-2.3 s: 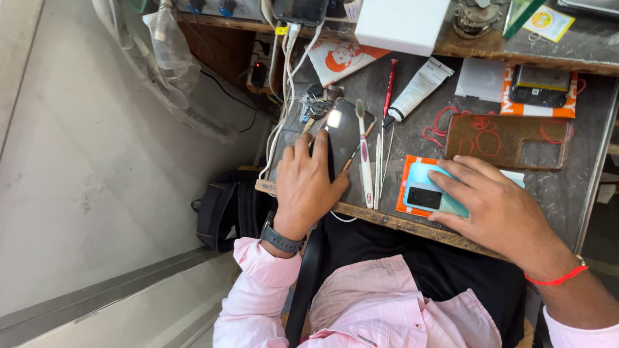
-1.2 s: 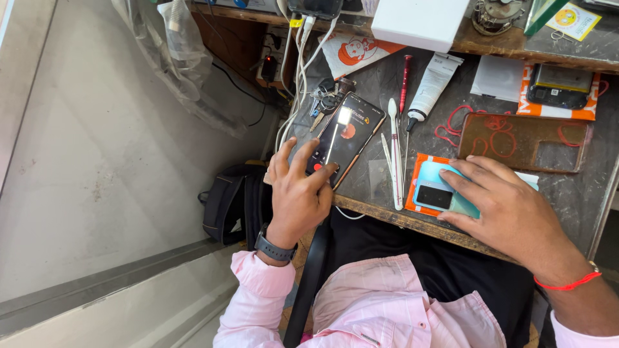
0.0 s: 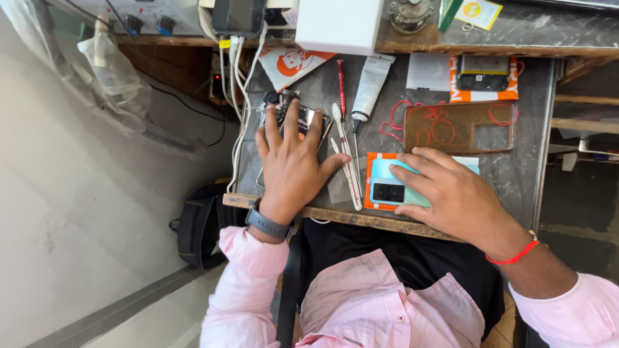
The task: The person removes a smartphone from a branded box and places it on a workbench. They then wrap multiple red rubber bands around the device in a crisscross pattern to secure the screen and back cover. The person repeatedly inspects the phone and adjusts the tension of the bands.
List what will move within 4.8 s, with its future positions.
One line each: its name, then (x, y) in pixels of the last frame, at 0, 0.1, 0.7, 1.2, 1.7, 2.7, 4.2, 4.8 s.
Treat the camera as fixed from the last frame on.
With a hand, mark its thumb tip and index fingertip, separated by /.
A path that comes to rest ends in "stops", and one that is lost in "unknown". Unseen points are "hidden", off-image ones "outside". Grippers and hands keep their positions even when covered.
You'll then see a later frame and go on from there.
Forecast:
light blue smartphone: (422, 184) (421, 183) (421, 182) (419, 181) (419, 180) (428, 178) (428, 177) (434, 187)
left hand: (350, 156)/(318, 111) (345, 157)/(318, 121) (373, 209)/(369, 173) (374, 203)/(376, 158) (374, 200)/(377, 157) (378, 196)/(381, 154) (397, 193)/(408, 158) (399, 205)/(414, 169)
right hand: (401, 212)/(398, 170) (401, 211)/(397, 170) (402, 211)/(399, 169) (401, 213)/(397, 174) (400, 215)/(398, 173) (455, 205)/(462, 166) (465, 199)/(470, 167) (423, 205)/(438, 164)

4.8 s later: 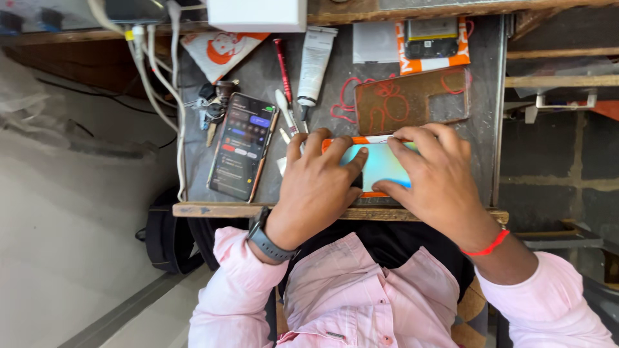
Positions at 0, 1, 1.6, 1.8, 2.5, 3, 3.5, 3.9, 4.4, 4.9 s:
light blue smartphone: (389, 168) (384, 167) (384, 163) (385, 163) (383, 164) (383, 165) (386, 176) (396, 191) (416, 233) (466, 155)
black and orange printed screen film: hidden hidden hidden hidden hidden hidden hidden hidden (416, 233) (466, 155)
left hand: (355, 193)/(365, 153) (318, 199)/(324, 177) (322, 221)/(327, 212) (336, 192)/(330, 177) (308, 190)/(295, 169) (327, 194)/(324, 173) (337, 184)/(326, 156) (348, 203)/(353, 190) (386, 263)/(387, 267) (319, 187)/(322, 185)
right hand: (381, 188)/(390, 143) (406, 186)/(412, 144) (404, 186)/(413, 144) (404, 185)/(414, 145) (403, 190)/(410, 145) (401, 189)/(404, 141) (404, 194)/(417, 155) (430, 201)/(432, 191) (434, 254)/(399, 193) (478, 176)/(473, 137)

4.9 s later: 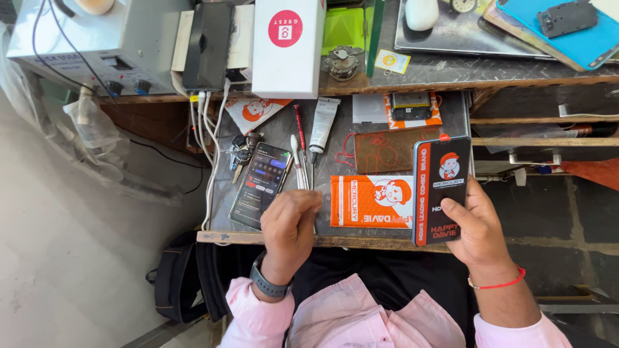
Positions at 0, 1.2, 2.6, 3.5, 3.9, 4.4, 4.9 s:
light blue smartphone: (441, 190) (391, 212) (394, 207) stops
translucent brown phone case: (399, 151) (399, 151) (369, 157) hidden hidden hidden hidden
black and orange printed screen film: (441, 190) (391, 212) (394, 207) stops
white translucent plastic sheet: (369, 108) (369, 108) (369, 108) (358, 110) (359, 118) (361, 115) (364, 112)
left hand: (315, 202)/(316, 198) (330, 205)/(328, 192) (331, 205)/(328, 197) (323, 211)/(314, 202) (320, 209)/(313, 201) (333, 201)/(327, 192) (335, 203)/(330, 194)
right hand: (446, 203)/(441, 172) (400, 214)/(385, 183) (399, 183)/(399, 176) (359, 130)/(353, 118) (364, 139)/(360, 137) (366, 136)/(365, 114) (366, 131)/(371, 131)

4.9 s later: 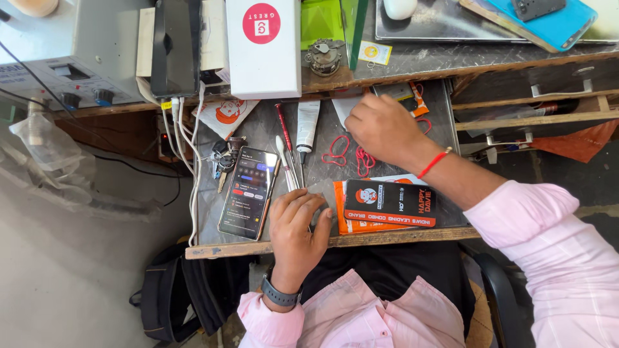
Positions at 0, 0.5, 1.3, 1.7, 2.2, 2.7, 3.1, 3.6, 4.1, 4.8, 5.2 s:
black and orange printed screen film: (390, 203) (390, 203) (390, 203) (390, 203) (383, 207) (387, 209) (410, 208) (449, 242) (497, 205) (526, 260) (526, 260)
white translucent plastic sheet: (348, 109) (352, 113) (398, 120) (387, 141) (379, 143) stops
left hand: (327, 209)/(322, 201) (328, 210)/(323, 201) (330, 211)/(327, 201) (332, 203)/(330, 194) (340, 204)/(335, 199) (345, 200)/(336, 202) (409, 216)/(399, 218) (463, 227)/(451, 228) (391, 215)/(386, 202) (337, 211)/(331, 205) (333, 212)/(328, 204)
right hand: (352, 130)/(357, 130) (362, 133)/(365, 129) (436, 120)/(439, 120) (430, 169)/(421, 161) (400, 231)/(398, 186) (401, 231)/(398, 187) (401, 232)/(401, 174) (420, 227)/(421, 186) (491, 202)/(498, 177) (411, 220)/(418, 182) (381, 223)/(376, 177)

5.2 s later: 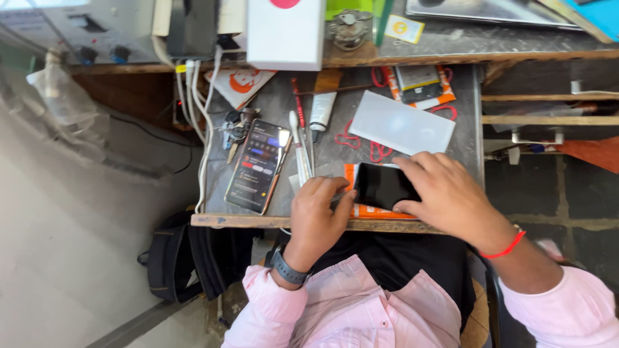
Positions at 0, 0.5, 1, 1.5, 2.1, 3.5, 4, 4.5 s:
light blue smartphone: (401, 189) (413, 161) (448, 158) (444, 171) (441, 175) (470, 194) (463, 179) (457, 183)
red rubber band: (347, 137) (347, 137) (349, 133) hidden hidden (443, 189) (440, 174) (433, 179)
left hand: (351, 192)/(346, 183) (346, 192)/(342, 185) (347, 154)/(345, 146) (369, 293)/(371, 288) (363, 347)/(401, 345) (389, 187)/(391, 178) (359, 144)/(354, 142) (345, 327)/(348, 328)
right hand: (398, 209)/(398, 161) (410, 169)/(406, 141) (448, 167)/(453, 126) (440, 176)/(454, 132) (440, 183)/(448, 135) (459, 203)/(483, 159) (455, 188)/(474, 144) (452, 192)/(467, 150)

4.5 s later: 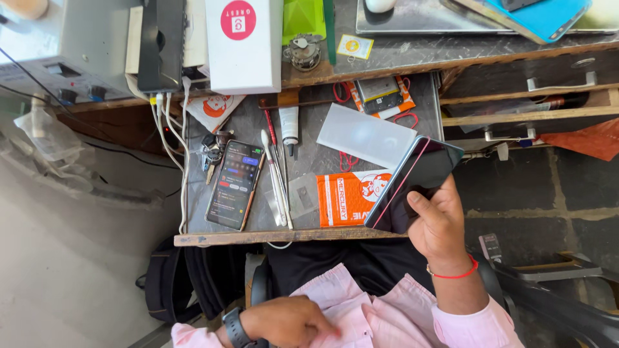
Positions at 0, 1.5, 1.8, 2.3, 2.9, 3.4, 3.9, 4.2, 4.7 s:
light blue smartphone: (414, 186) (406, 208) (406, 200) (405, 203) (371, 223) (379, 210) stops
red rubber band: (401, 184) (390, 207) (392, 196) (388, 198) (354, 219) (361, 204) stops
red rubber band: hidden (400, 213) (403, 198) (394, 200) (357, 219) (365, 205) stops
left hand: (328, 335)/(332, 335) (386, 253)/(364, 224) (373, 238)/(363, 212) (362, 249)/(359, 218) (353, 214)/(350, 198) (377, 251)/(346, 176) (370, 237)/(346, 173) (365, 229)/(347, 171) (376, 248)/(347, 172)
right hand: (409, 195)/(420, 154) (399, 220)/(416, 182) (401, 212)/(415, 175) (399, 212)/(412, 172) (400, 222)/(364, 208) (416, 206)/(374, 191) (417, 203)/(368, 192) (419, 203)/(365, 196) (421, 204)/(368, 191)

